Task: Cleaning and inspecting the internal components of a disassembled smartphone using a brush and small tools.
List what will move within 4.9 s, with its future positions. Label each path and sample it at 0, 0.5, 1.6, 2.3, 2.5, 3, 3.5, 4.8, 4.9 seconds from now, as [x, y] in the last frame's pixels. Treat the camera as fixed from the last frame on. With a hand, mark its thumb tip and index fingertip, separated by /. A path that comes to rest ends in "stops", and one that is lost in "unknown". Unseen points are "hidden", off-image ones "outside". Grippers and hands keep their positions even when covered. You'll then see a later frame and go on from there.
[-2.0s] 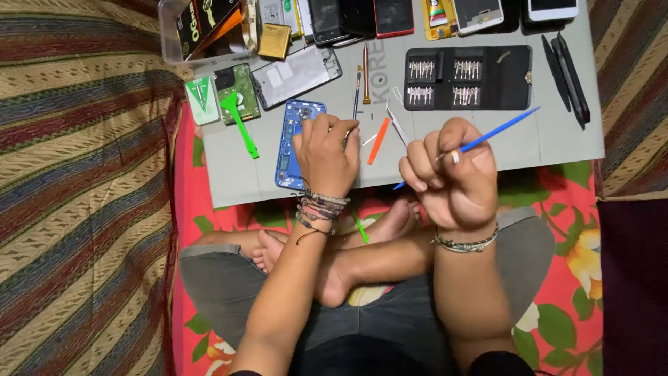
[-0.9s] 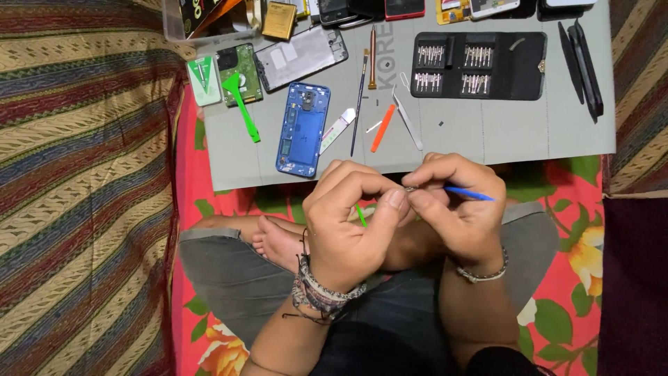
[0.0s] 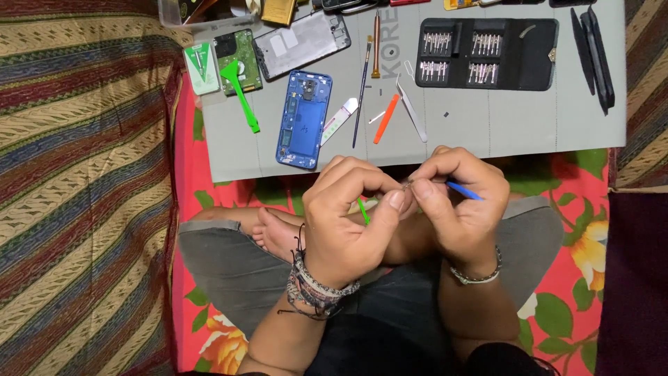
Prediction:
blue plastic spudger: [449, 185] [451, 180] [462, 208] [435, 228] [426, 232] [418, 190] [381, 208] [401, 182] [399, 184]
tiny flex cable piece: [407, 185] [406, 191] [410, 188] [389, 200] [386, 198] [379, 192] [351, 199] [370, 201] [369, 206]
left hand: [401, 189]/[403, 194] [398, 195]/[390, 208] [403, 188]/[402, 190] [381, 198]/[381, 202] [376, 196]/[376, 203] [370, 198]/[371, 193] [342, 197]/[347, 201] [360, 204]/[361, 197] [362, 210]/[359, 203]
right hand: [416, 180]/[416, 184] [406, 190]/[406, 175] [409, 187]/[415, 185] [383, 198]/[390, 198] [381, 197]/[388, 195] [383, 186]/[386, 196] [346, 197]/[355, 206] [374, 191]/[377, 203] [373, 195]/[380, 208]

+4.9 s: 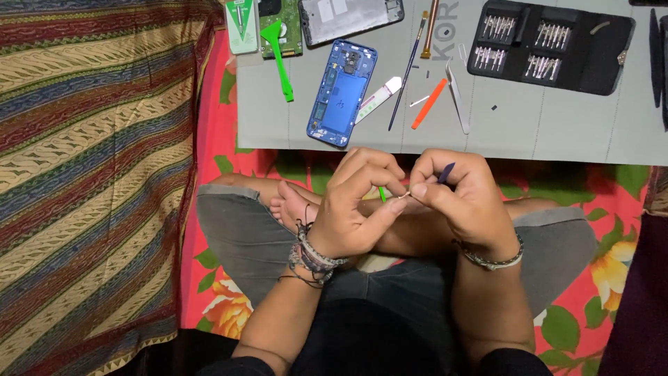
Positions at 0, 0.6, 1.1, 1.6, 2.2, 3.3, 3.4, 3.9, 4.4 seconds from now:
blue opened smartphone: [342, 94] [342, 94] [342, 94] [342, 94] [349, 96] [352, 101] [358, 115] [366, 140] [366, 150]
blue plastic spudger: [444, 175] [449, 182] [490, 111] [448, 90] [447, 136] [435, 160] [427, 166] [416, 181] [392, 186]
tiny flex cable piece: [406, 194] [410, 198] hidden hidden [438, 75] stops
left hand: [407, 197]/[404, 190] [406, 201]/[407, 195] [377, 170]/[382, 150] [346, 182]/[355, 173] [345, 155]/[337, 139] [354, 130]/[341, 116] [362, 142]/[347, 137] [369, 181]/[357, 142] [377, 192]/[360, 147]
right hand: [414, 184]/[418, 198] [418, 194]/[420, 203] [465, 113]/[465, 112] [444, 93]/[446, 90] [445, 129]/[456, 106] [437, 138]/[429, 125] [426, 142]/[418, 129] [417, 154]/[415, 143] [405, 157]/[402, 149]

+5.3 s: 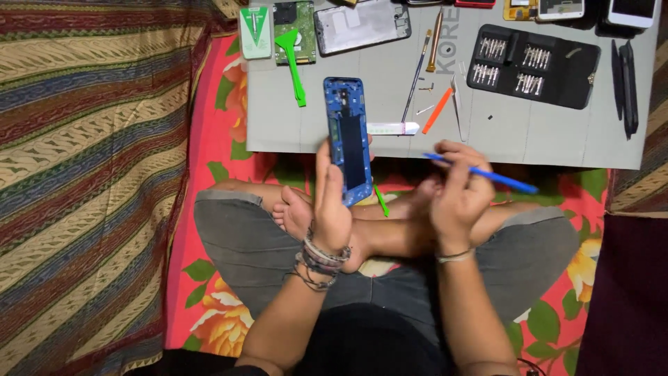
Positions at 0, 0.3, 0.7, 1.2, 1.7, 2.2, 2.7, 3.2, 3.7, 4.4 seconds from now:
blue opened smartphone: [349, 141] [346, 146] [342, 146] [322, 145] [306, 139] [309, 143] [325, 176] [351, 188] [352, 187] [361, 173]
blue plastic spudger: [480, 172] [497, 130] [494, 111] [475, 117] stops
slim green pry tool: [382, 202] [382, 202] [382, 202] [382, 202] [369, 189] [380, 183] [387, 193] [366, 178] [346, 181] [356, 178]
left hand: [331, 163]/[338, 128] [326, 160]/[334, 129] [323, 162]/[332, 131] [301, 160]/[315, 135] [288, 156]/[301, 131] [290, 161]/[304, 132] [296, 183]/[334, 152] [326, 201]/[344, 161] [341, 200]/[355, 154] [352, 193]/[361, 148]
right hand: [465, 153]/[445, 157] [487, 133]/[490, 123] [493, 122]/[495, 108] [388, 190]/[395, 187] [378, 188]/[382, 191] [392, 189]/[391, 170] [404, 180]/[404, 163] [414, 171]/[393, 173] [395, 183]/[382, 177] [392, 175]/[381, 170]

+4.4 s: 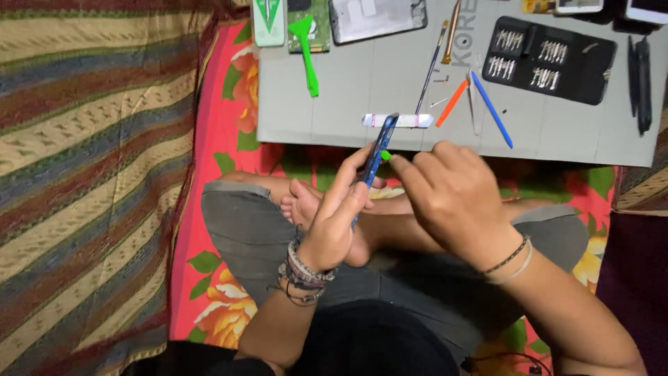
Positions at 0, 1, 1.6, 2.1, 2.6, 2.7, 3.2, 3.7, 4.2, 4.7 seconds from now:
blue opened smartphone: [376, 162] [355, 183] [359, 187] [360, 187] [359, 188] [348, 183] [349, 189] [355, 193] [343, 168] [353, 181]
slim green pry tool: [389, 158] [395, 172] [392, 172] [388, 169] [386, 176] [391, 209] [385, 177] [377, 181] [414, 177] [409, 176]
left hand: [365, 182]/[373, 138] [347, 178]/[356, 164] [352, 177]/[360, 167] [350, 179]/[358, 170] [353, 178]/[358, 172] [341, 173]/[351, 168] [346, 181]/[358, 177] [355, 183]/[367, 168] [339, 171]/[332, 151] [337, 179]/[347, 155]
right hand: [405, 165]/[395, 160] [405, 175]/[400, 168] [406, 175]/[398, 170] [402, 168]/[392, 164] [407, 178]/[392, 174] [411, 201]/[393, 203] [398, 184]/[387, 174] [395, 184]/[382, 178] [426, 180]/[412, 170] [412, 177]/[399, 165]

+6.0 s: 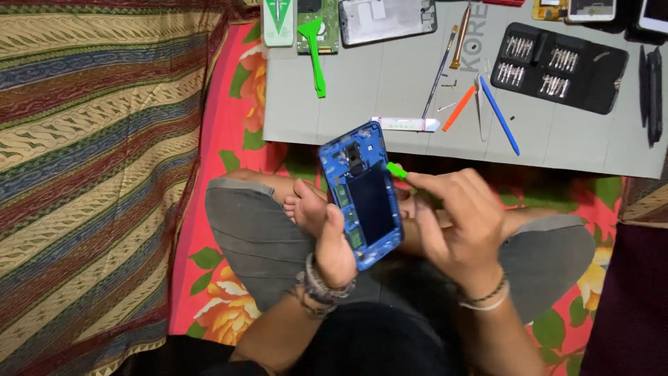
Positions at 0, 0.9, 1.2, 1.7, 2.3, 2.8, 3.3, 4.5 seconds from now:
blue opened smartphone: [361, 195] [359, 196] [357, 194] [360, 193] [368, 193] [351, 188] [364, 202] [380, 212]
slim green pry tool: [409, 179] [393, 172] [390, 167] [399, 174] [396, 172] [466, 164] [404, 185] [372, 173]
left hand: [336, 205]/[295, 184] [337, 195]/[358, 160] [333, 192]/[357, 157] [346, 195]/[358, 150] [353, 199]/[364, 161] [309, 172]/[373, 156] [319, 174]/[384, 175] [353, 191]/[376, 192]
right hand: [418, 190]/[406, 176] [419, 183]/[401, 174] [408, 171]/[402, 166] [420, 187]/[407, 175] [415, 184]/[405, 173] [470, 177]/[473, 152] [419, 201]/[410, 179] [394, 179]/[380, 168]

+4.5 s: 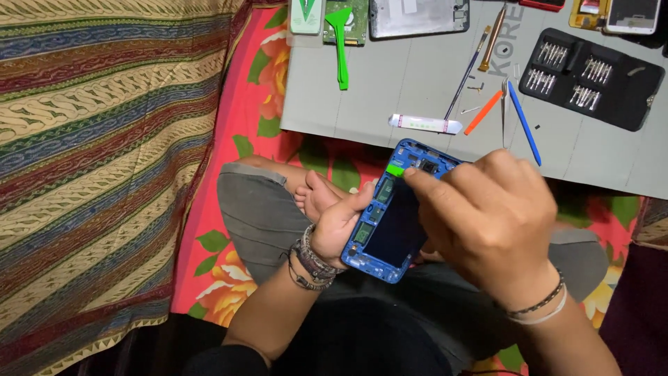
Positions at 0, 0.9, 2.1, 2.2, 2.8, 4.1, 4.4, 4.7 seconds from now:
blue opened smartphone: [399, 212] [404, 209] [401, 192] [401, 188] [409, 188] [424, 172] [412, 152] [395, 172]
slim green pry tool: [401, 172] [405, 184] [411, 163] [401, 166] [443, 188] [455, 188] [474, 177] [454, 186]
left hand: [373, 187]/[397, 191] [371, 185]/[405, 190] [381, 168]/[412, 180] [377, 164]/[410, 171] [372, 158]/[414, 168] [412, 187]/[434, 148] [399, 170]/[408, 125] [413, 173]/[376, 108]
right hand: [424, 181]/[411, 168] [420, 190]/[415, 183] [428, 164]/[415, 157] [417, 173]/[402, 164] [442, 191]/[434, 171] [457, 185]/[445, 173] [478, 180]/[475, 158] [449, 189]/[446, 163]

